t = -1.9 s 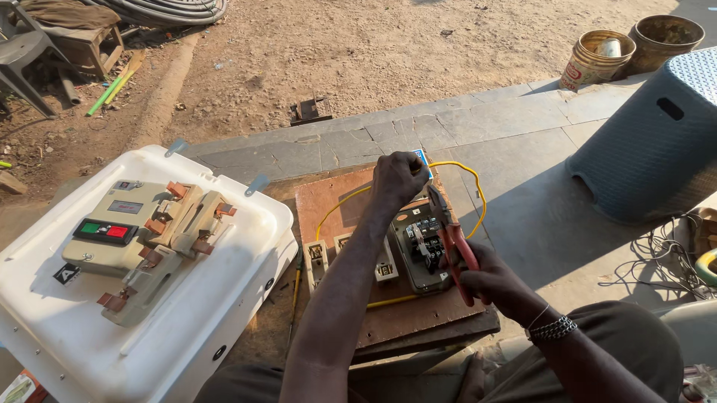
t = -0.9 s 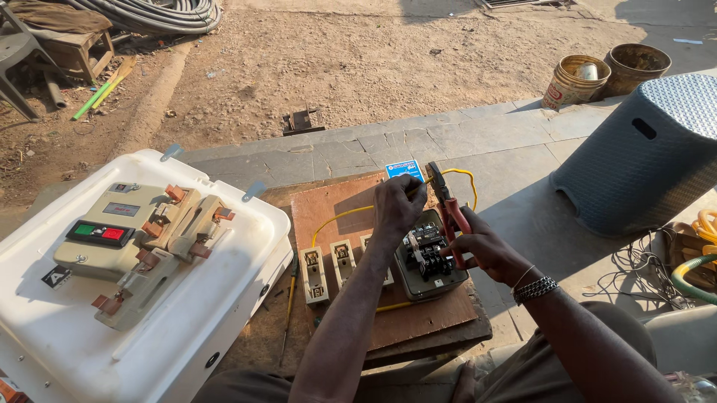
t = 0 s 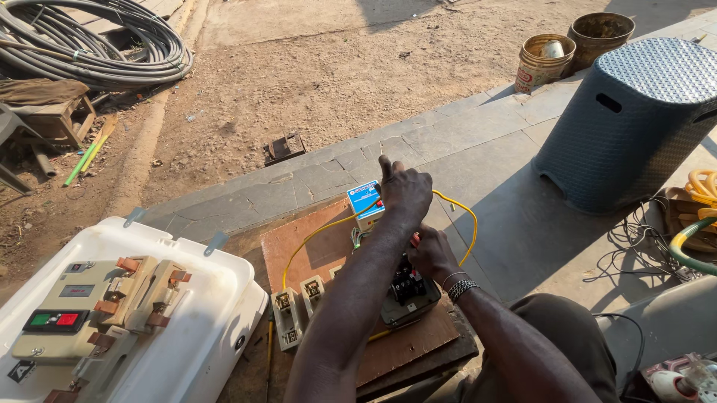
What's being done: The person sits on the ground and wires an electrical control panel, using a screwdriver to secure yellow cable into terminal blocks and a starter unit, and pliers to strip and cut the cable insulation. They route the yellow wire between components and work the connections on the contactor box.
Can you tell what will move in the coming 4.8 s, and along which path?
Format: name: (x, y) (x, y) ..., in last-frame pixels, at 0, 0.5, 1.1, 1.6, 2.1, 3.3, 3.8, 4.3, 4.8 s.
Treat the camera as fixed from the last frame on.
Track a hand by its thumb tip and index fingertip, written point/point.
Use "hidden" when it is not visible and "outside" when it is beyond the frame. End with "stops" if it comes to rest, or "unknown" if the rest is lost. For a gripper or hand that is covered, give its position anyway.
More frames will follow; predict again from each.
red-handled pliers: (413, 238) (420, 219) (443, 225) (362, 303) (324, 281) (294, 285) (298, 289) stops
length of yellow wire: (473, 217) (449, 189) (352, 267) (337, 328) (305, 381) outside outside (290, 402) outside
left hand: (419, 185)/(418, 188) (426, 143)/(423, 141) (276, 202)/(296, 188) (254, 252)/(263, 233) (246, 273)/(245, 263) (248, 286)/(249, 279) (263, 293)/(269, 284) (264, 290)/(267, 284) (281, 305)/(268, 288)
right hand: (407, 244)/(409, 232) (422, 246)/(431, 242) (439, 265)/(430, 224) (383, 335)/(361, 307) (344, 325)/(331, 308) (312, 315)/(302, 303) (306, 299)/(289, 282) (312, 311)/(295, 296) (306, 300)/(292, 283)

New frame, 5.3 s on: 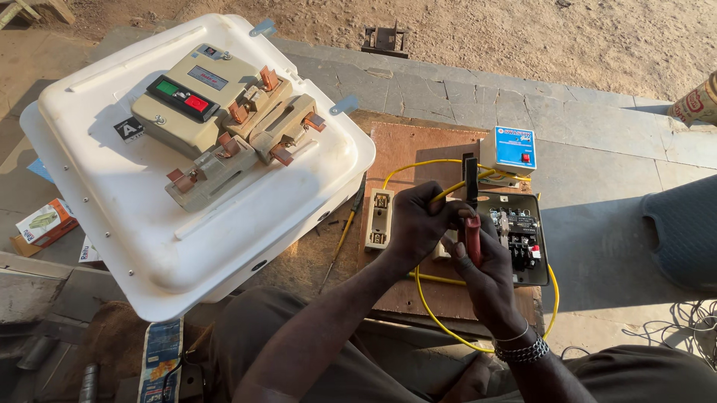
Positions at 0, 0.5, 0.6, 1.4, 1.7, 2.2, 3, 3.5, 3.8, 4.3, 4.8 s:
red-handled pliers: (472, 213) (478, 210) (474, 214) (481, 188) (492, 179) (523, 249) (595, 247) (631, 246) (590, 231) (461, 258) (437, 249)
length of yellow wire: (437, 321) (415, 320) (392, 329) (381, 313) (377, 298) (360, 297) (379, 288) (394, 281) (361, 261) (365, 274) (361, 269)
left hand: (463, 205)/(437, 216) (459, 186)/(458, 179) (455, 188)/(451, 181) (440, 193)/(447, 218) (448, 183)/(458, 184) (475, 248)/(448, 271) (262, 196)/(316, 235) (364, 134)/(390, 128) (347, 132)/(373, 101) (347, 117)/(368, 95) (353, 122)/(381, 100)
right hand: (455, 247)/(449, 227) (461, 241)/(451, 219) (461, 250)/(451, 222) (470, 218)/(463, 217) (472, 211)/(467, 202) (539, 231)/(505, 210) (589, 291)/(574, 295) (649, 236)/(639, 210) (573, 229)/(557, 213) (470, 275)/(460, 245) (483, 299)/(435, 272)

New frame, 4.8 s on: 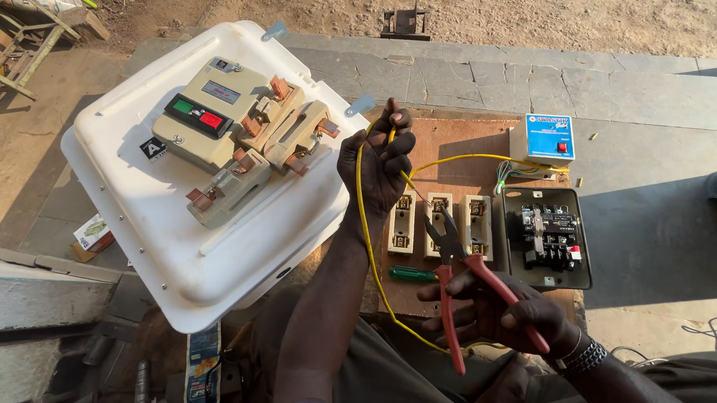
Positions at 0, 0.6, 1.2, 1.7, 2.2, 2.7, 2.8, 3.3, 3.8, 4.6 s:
red-handled pliers: (459, 263) (458, 266) (456, 254) (472, 258) (464, 259) (455, 257) (458, 258) (457, 253) (452, 253) (445, 264)
length of yellow wire: (379, 285) (373, 291) (372, 286) (373, 284) (381, 281) (374, 285) (374, 288) (374, 289) (369, 278) (361, 280)
left hand: (363, 132)/(393, 106) (362, 138)/(397, 111) (352, 135)/(384, 106) (351, 133)/(377, 104) (363, 134)/(388, 108) (349, 141)/(376, 110) (346, 140)/(374, 111) (334, 137)/(357, 107) (341, 138)/(363, 110) (329, 138)/(353, 109)
right hand: (511, 321)/(458, 287) (490, 320)/(474, 298) (511, 306)/(473, 286) (519, 310)/(480, 289) (505, 312)/(479, 287) (511, 301)/(470, 288) (512, 299)/(477, 287) (509, 300)/(466, 283) (485, 308)/(450, 286) (488, 317)/(447, 293)

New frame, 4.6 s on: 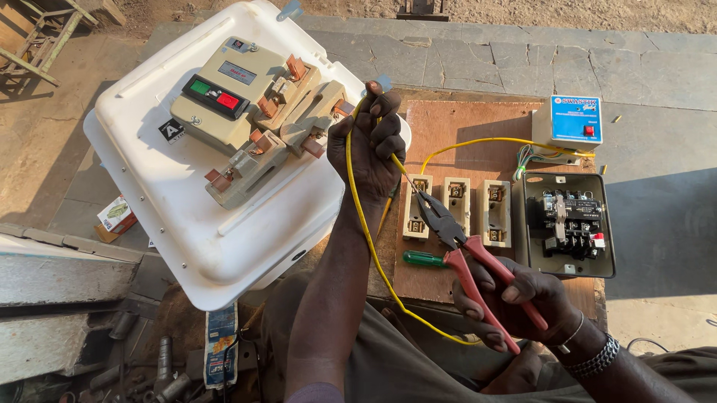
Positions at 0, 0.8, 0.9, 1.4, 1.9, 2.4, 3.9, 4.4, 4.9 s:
red-handled pliers: (462, 249) (462, 245) (468, 239) (473, 200) (479, 187) stops
length of yellow wire: (378, 262) (381, 261) (391, 260) (430, 241) (438, 228) (496, 194) (541, 203) (553, 220) (462, 316)
left hand: (347, 118)/(372, 87) (349, 119)/(369, 90) (355, 116)/(372, 93) (445, 167)/(463, 131) (468, 200)/(477, 180) (477, 194)/(486, 147) (517, 215)/(520, 200) (534, 225)/(541, 217) (557, 220)/(562, 214)
right hand: (507, 301)/(464, 276) (490, 301)/(458, 275) (490, 284)/(478, 256) (484, 226)/(490, 190) (559, 228)/(535, 196) (577, 217)/(566, 204) (578, 200)/(585, 202) (591, 218)/(559, 212) (573, 211)/(548, 211)

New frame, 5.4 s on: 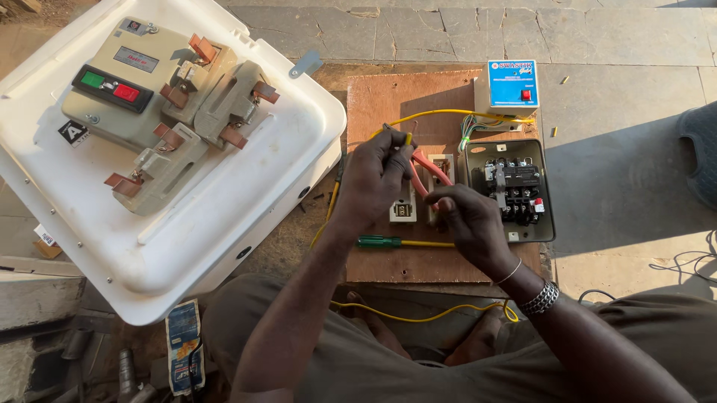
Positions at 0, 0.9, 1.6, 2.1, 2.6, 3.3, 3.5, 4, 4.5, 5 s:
red-handled pliers: (419, 165) (410, 159) (418, 133) (429, 138) stops
length of yellow wire: (358, 307) (335, 306) (322, 307) (450, 216) (638, 218) (553, 32) outside (514, 31) (516, 50) (520, 52)
left hand: (409, 146)/(414, 145) (369, 141)/(380, 117) (360, 140)/(369, 122) (389, 112)/(377, 116) (410, 141)/(410, 143) (415, 136)/(400, 133) (416, 139)/(400, 133) (409, 149)/(396, 138) (412, 152)/(396, 140) (401, 148)/(389, 132)
right hand: (435, 211)/(426, 206) (407, 217)/(410, 198) (421, 140)/(413, 118) (424, 212)/(408, 192) (585, 83)/(573, 81) (451, 97)/(452, 90) (442, 81)/(446, 79) (429, 104)/(435, 100) (432, 117)/(436, 109) (425, 116)/(433, 113)

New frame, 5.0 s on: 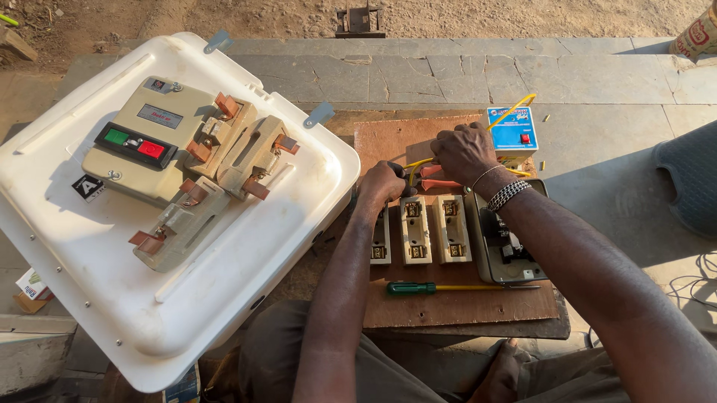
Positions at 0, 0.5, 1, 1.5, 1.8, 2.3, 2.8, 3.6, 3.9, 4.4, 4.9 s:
length of yellow wire: (521, 103) (512, 101) (506, 113) (479, 102) (478, 112) (452, 142) (455, 133) (445, 140) stops
green-handled screwdriver with yellow shaft: (446, 288) (446, 288) (446, 288) (446, 288) (446, 288) (467, 286) (543, 205) (496, 193) (476, 183) (467, 171) (451, 166)
left hand: (411, 190)/(397, 175) (416, 193)/(410, 187) stops
right hand: (435, 161)/(443, 158) (438, 165)/(445, 162) (422, 163)/(433, 162) (419, 168)/(424, 169) (416, 168)/(420, 167) (409, 295)/(405, 274) (549, 166)/(542, 165) (470, 171)/(484, 159) (450, 168)/(476, 136) (441, 159)/(480, 125) (428, 157)/(454, 122)

